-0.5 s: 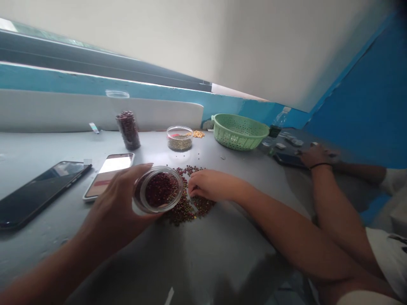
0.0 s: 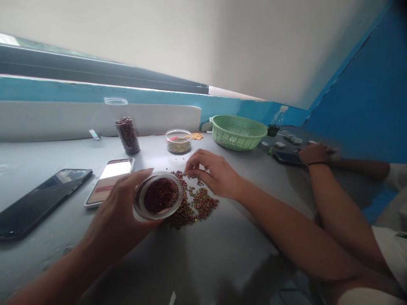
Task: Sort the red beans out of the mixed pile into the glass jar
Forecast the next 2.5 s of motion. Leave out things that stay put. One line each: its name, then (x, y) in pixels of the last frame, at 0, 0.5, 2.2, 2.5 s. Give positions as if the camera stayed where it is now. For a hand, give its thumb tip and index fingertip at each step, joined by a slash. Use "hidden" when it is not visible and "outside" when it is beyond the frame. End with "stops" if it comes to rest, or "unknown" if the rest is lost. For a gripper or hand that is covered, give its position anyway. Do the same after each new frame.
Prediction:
right hand: (187, 172)/(187, 175) (178, 178)/(180, 179) (211, 213)/(200, 200) (206, 216)/(196, 205)

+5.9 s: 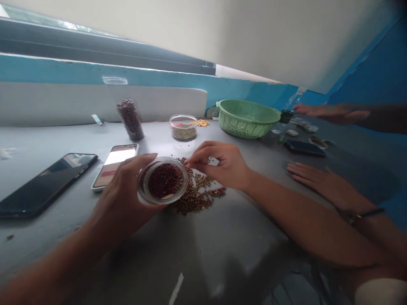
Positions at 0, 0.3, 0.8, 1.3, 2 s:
left hand: (165, 193)/(152, 158) (166, 193)/(155, 158) (168, 194)/(154, 157) (168, 188)/(145, 152) (167, 188)/(145, 153)
right hand: (190, 167)/(186, 167) (187, 180)/(177, 182) (184, 179)/(178, 182) (202, 192)/(195, 196) (199, 191)/(191, 194)

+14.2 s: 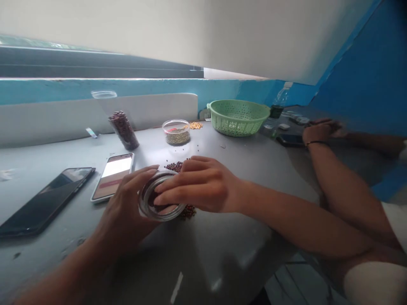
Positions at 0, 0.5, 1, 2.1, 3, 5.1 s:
glass jar of red beans: (160, 197) (157, 195) (161, 194) (161, 193) (161, 193) (125, 180)
left hand: (168, 202)/(153, 171) (166, 200)/(156, 172) (164, 203)/(152, 170) (167, 201)/(153, 171) (168, 203)/(153, 170) (147, 185)/(111, 162)
right hand: (174, 204)/(159, 207) (211, 179)/(208, 177) (213, 180)/(209, 179) (210, 180)/(209, 181) (215, 183)/(210, 183) (175, 186)/(169, 176)

